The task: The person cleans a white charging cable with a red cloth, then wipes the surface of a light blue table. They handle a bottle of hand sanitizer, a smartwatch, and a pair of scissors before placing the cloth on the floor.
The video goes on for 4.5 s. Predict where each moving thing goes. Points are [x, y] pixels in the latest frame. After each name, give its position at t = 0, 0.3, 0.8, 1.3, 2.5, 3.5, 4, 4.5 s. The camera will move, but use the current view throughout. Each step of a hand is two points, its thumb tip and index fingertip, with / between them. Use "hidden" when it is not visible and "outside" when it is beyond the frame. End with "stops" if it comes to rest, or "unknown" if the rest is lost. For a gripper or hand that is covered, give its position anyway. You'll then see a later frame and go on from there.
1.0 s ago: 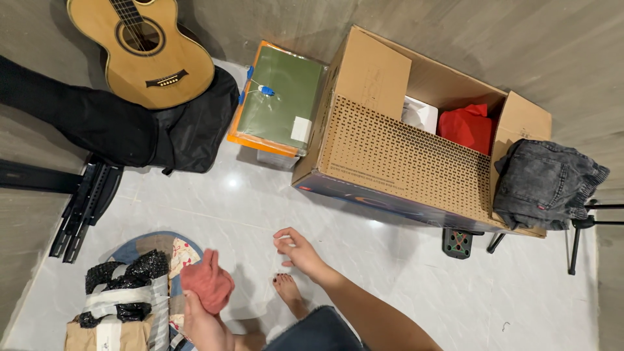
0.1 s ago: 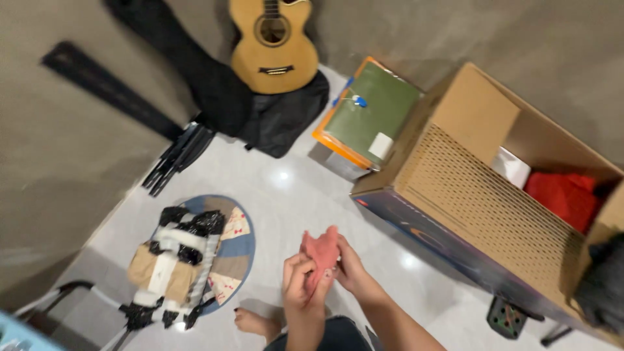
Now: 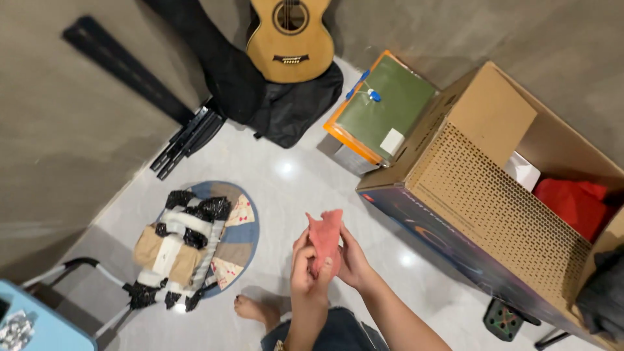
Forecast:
red cloth: [326, 240] [310, 243] [303, 237] [293, 241] [286, 262] [208, 271] [203, 228] [215, 231]
left hand: [328, 262]/[326, 253] [314, 258]/[296, 244] [278, 251]/[243, 222] [282, 237]/[281, 234] [247, 258]/[244, 253] [218, 270]/[206, 265] [232, 226]/[209, 227] [241, 155]/[231, 151]
right hand: [341, 226]/[324, 220] [325, 220]/[304, 217] [315, 220]/[297, 218] [302, 233]/[300, 217] [323, 240]/[323, 226] [267, 209]/[267, 189] [222, 12]/outside [196, 40]/[193, 31]

